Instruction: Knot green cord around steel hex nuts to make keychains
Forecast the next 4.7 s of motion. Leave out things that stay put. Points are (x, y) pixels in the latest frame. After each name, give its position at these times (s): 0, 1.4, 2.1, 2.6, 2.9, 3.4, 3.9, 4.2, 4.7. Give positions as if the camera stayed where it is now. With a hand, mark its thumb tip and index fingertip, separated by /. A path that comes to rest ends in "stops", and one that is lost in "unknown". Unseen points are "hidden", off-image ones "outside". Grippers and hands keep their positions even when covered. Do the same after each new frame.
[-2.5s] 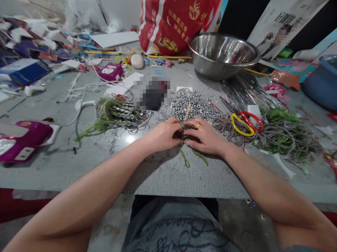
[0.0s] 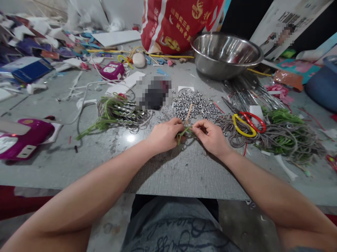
green and grey cord keychain: (186, 133) (187, 135) (189, 137) (190, 139) (188, 139) (186, 140) (186, 136) (184, 136) (187, 135)
left hand: (183, 137)/(182, 133) (184, 134)/(183, 133) (184, 135)/(183, 133) (186, 142)/(184, 133) (186, 150)/(187, 129) (181, 136)/(183, 131) (179, 133)/(182, 134) (180, 130)/(182, 130) (182, 129)/(186, 127)
right hand: (192, 129)/(192, 131) (190, 135)/(190, 136) (190, 142)/(190, 132) (195, 155)/(187, 127) (193, 144)/(190, 127) (183, 137)/(180, 133) (189, 137)/(186, 137) (186, 145)/(186, 143) (187, 148)/(189, 151)

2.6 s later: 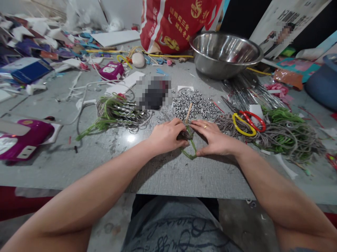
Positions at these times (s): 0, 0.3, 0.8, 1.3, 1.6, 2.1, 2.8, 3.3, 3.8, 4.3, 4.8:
left hand: (186, 142)/(184, 132) (185, 149)/(186, 128) (181, 135)/(183, 130) (178, 132)/(181, 133) (179, 129)/(182, 130) (182, 129)/(186, 127) (185, 131)/(190, 126) (185, 131)/(188, 128) (187, 130)/(188, 131) (182, 129)/(183, 132) (182, 138)/(184, 136)
right hand: (195, 154)/(187, 126) (193, 143)/(190, 126) (183, 137)/(179, 133) (189, 136)/(186, 136) (186, 145)/(186, 143) (186, 148)/(188, 150) (189, 134)/(188, 128) (192, 130)/(190, 133) (190, 130)/(190, 135) (184, 138)/(188, 136) (185, 136)/(187, 136)

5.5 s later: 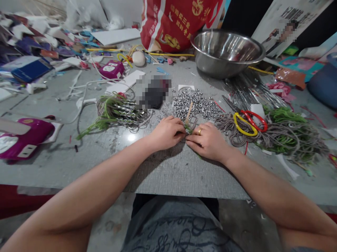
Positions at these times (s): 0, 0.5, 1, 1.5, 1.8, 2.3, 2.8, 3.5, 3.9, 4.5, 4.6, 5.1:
left hand: (183, 135)/(183, 136) (176, 137)/(186, 126) (187, 144)/(183, 123) (187, 146)/(180, 121) (184, 143)/(173, 117) (182, 139)/(175, 116) (185, 135)/(189, 131) (185, 141)/(188, 137) (176, 150)/(186, 147) (180, 131)/(181, 130) (180, 131)/(182, 128) (177, 129)/(178, 131)
right hand: (186, 142)/(186, 141) (188, 151)/(193, 154) (186, 171)/(190, 171) (188, 141)/(191, 127) (190, 141)/(203, 123) (194, 139)/(205, 122) (194, 134)/(190, 133) (192, 140)/(190, 134) (194, 141)/(194, 140) (194, 130)/(190, 125) (191, 130)/(187, 124) (196, 133)/(190, 132)

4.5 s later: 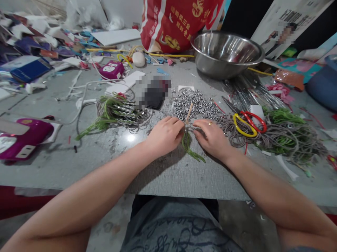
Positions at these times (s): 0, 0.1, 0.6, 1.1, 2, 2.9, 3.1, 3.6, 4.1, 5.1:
left hand: (180, 132)/(181, 131) (180, 131)/(182, 128) (177, 130)/(178, 132) (179, 135)/(180, 134) (179, 138)/(175, 137) (178, 137)/(177, 138) (177, 139)/(176, 141) (175, 144)/(174, 147) (183, 139)/(174, 142) (181, 151)/(171, 144)
right hand: (194, 131)/(190, 126) (192, 131)/(187, 125) (196, 133)/(190, 133) (191, 136)/(193, 135) (196, 138)/(198, 141) (199, 139)/(200, 142) (200, 145)/(201, 149) (200, 150)/(202, 153) (191, 144)/(202, 146) (187, 151)/(191, 144)

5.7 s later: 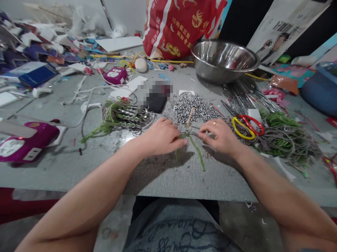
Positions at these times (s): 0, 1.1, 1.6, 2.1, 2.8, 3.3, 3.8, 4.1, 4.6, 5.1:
green and grey cord keychain: (189, 136) (188, 135) (187, 137) (187, 136) (188, 135) (188, 137) (187, 136) (194, 140) stops
left hand: (185, 144)/(173, 144) (177, 134)/(183, 138) (179, 137)/(184, 142) (172, 130)/(177, 131) (168, 133)/(167, 138) (186, 125)/(183, 128) (181, 122)/(179, 122) (187, 142)/(201, 133) (189, 135)/(189, 138) (188, 135)/(190, 139)
right hand: (197, 135)/(199, 136) (197, 116)/(196, 118) (186, 141)/(189, 142) (185, 142)/(190, 142) (193, 134)/(196, 138) (185, 143)/(186, 143) (190, 140)/(191, 144) (192, 139)/(194, 144) (193, 134)/(195, 141) (196, 128)/(196, 142)

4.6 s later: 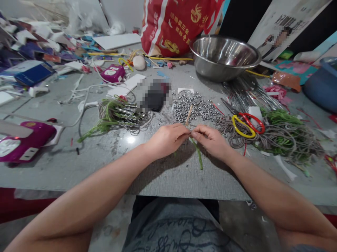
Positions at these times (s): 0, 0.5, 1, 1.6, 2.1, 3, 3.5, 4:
left hand: (187, 134)/(188, 137) (187, 134)/(189, 138) (187, 133)/(187, 137) (189, 134)/(188, 138) (188, 133)/(188, 135) (180, 136)/(179, 139) stops
right hand: (192, 132)/(194, 140) (195, 127)/(194, 141) (192, 129)/(194, 138) (192, 128)/(199, 142) (191, 132)/(193, 139) (190, 138)/(189, 140) stops

